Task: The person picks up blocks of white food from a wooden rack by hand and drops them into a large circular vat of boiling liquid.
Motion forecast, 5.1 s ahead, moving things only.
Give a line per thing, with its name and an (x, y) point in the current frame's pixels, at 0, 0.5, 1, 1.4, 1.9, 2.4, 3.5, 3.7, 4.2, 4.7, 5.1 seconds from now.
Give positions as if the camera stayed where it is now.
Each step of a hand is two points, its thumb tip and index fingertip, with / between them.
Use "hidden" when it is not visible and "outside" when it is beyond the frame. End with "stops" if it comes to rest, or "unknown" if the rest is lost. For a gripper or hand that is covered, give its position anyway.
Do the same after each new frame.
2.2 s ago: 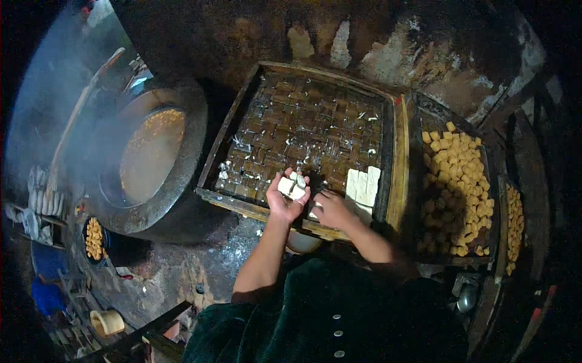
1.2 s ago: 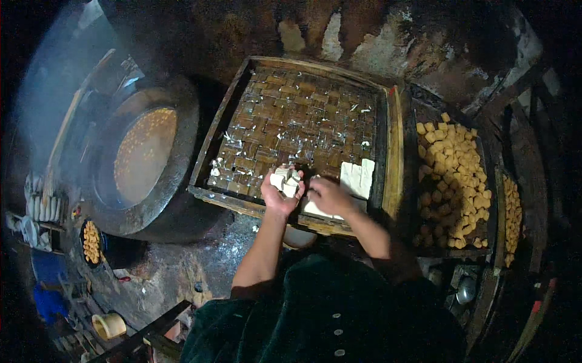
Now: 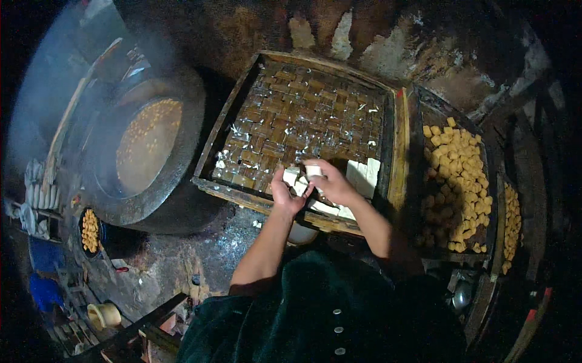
handful of white tofu cubes: (295, 181) (296, 171) (294, 174) (281, 172) (261, 181) (261, 191) (164, 208) (162, 211) (102, 137) hidden hidden
left hand: (284, 166)/(301, 164) (284, 166)/(296, 161) (278, 163)/(296, 154) (267, 159)/(283, 151) (256, 164)/(270, 157) (251, 171)/(267, 163) (169, 198)/(176, 189) (161, 202)/(168, 197) (141, 191)/(148, 184) (261, 204)/(266, 203) (236, 183)/(239, 192)
right hand: (314, 179)/(309, 168) (296, 175)/(290, 170) (331, 160)/(330, 156) (312, 211)/(316, 207) (330, 223)/(331, 216) (341, 210)/(347, 208) (182, 203)/(182, 197) (173, 195)/(173, 198) (159, 147)/(165, 134) (353, 232)/(366, 222) (312, 242)/(327, 230)

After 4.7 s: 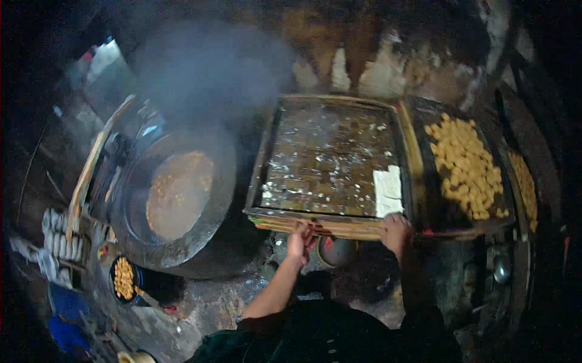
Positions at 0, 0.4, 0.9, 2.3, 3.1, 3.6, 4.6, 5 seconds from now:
woven bamboo tray with wooden frame: (331, 159) (335, 157) (315, 168) (312, 161) stops
handful of white tofu cubes: hidden hidden hidden hidden (270, 212) (276, 192) (264, 204) (238, 224)
left hand: (309, 222)/(312, 222) (287, 207)/(291, 214) (308, 230)/(281, 221) (264, 192)/(255, 177) (247, 249)/(241, 249) (255, 208)/(257, 205) (255, 197)/(263, 193) (227, 217)/(233, 211)
right hand: (386, 230)/(395, 218) (356, 243)/(366, 232) (359, 215)/(363, 208) (279, 206)/(279, 195) (269, 212)/(269, 204) (267, 184)/(272, 190) (259, 190)/(257, 186) (273, 218)/(269, 205)

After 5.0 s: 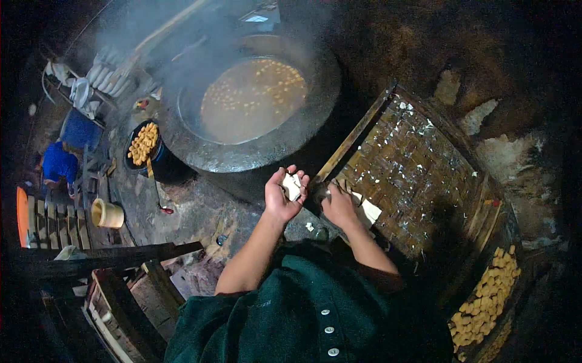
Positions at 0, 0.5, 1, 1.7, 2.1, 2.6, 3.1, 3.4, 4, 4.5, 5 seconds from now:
handful of white tofu cubes: (291, 186) (289, 197) (292, 201) (337, 204) (314, 199) (297, 204) (311, 206) (335, 211) (337, 202) (328, 201) (327, 203)
left hand: (285, 169)/(296, 169) (284, 178)/(294, 178) (285, 181)/(296, 184) (329, 183)/(346, 189) (305, 179)/(323, 176) (285, 184)/(301, 181) (304, 186)/(318, 188) (336, 192)/(350, 199) (334, 181)/(347, 185) (322, 183)/(333, 182) (320, 185)/(333, 185)
right hand: (329, 200)/(335, 183) (324, 202)/(330, 187) (322, 198)/(330, 190) (342, 195)/(342, 190) (340, 197)/(338, 185) (322, 205)/(326, 196) (356, 178)/(355, 177) (342, 204)/(340, 195) (369, 189)/(374, 176) (354, 207)/(358, 193) (359, 208)/(362, 202)

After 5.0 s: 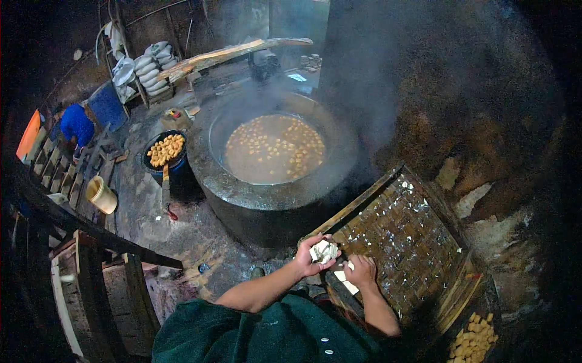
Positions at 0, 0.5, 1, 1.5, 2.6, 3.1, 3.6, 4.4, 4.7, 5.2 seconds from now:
handful of white tofu cubes: (324, 251) (338, 263) (331, 253) (269, 202) hidden hidden hidden hidden hidden hidden
small bunch of white tofu pieces: (346, 282) (346, 282) (346, 282) (346, 282) (346, 282) (339, 269) (342, 268) (343, 281) stops
left hand: (322, 234)/(332, 237) (342, 246)/(353, 253) (338, 238)/(349, 245) (273, 199)/(280, 200) (340, 257)/(343, 243) (338, 280)/(337, 258) (343, 277)/(344, 261) (343, 284)/(342, 273) (344, 285)/(346, 273) (347, 291)/(349, 281)
right hand: (349, 263)/(353, 259) (362, 238)/(363, 238) (336, 242)/(340, 233) (271, 195)/(272, 191) (369, 271)/(374, 265) (346, 277)/(357, 262) (350, 274)/(356, 269) (351, 280)/(352, 272) (350, 281)/(350, 269) (366, 282)/(368, 273)

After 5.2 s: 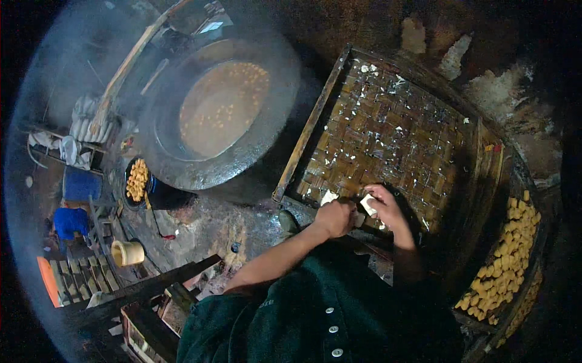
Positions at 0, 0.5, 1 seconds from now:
small bunch of white tofu pieces: (350, 202) (350, 188) (315, 193)
left hand: (353, 222)/(352, 208) (334, 180)/(343, 178) (314, 178)/(319, 179)
right hand: (371, 202)/(369, 191) (360, 191)/(358, 178) (360, 219)/(372, 204)

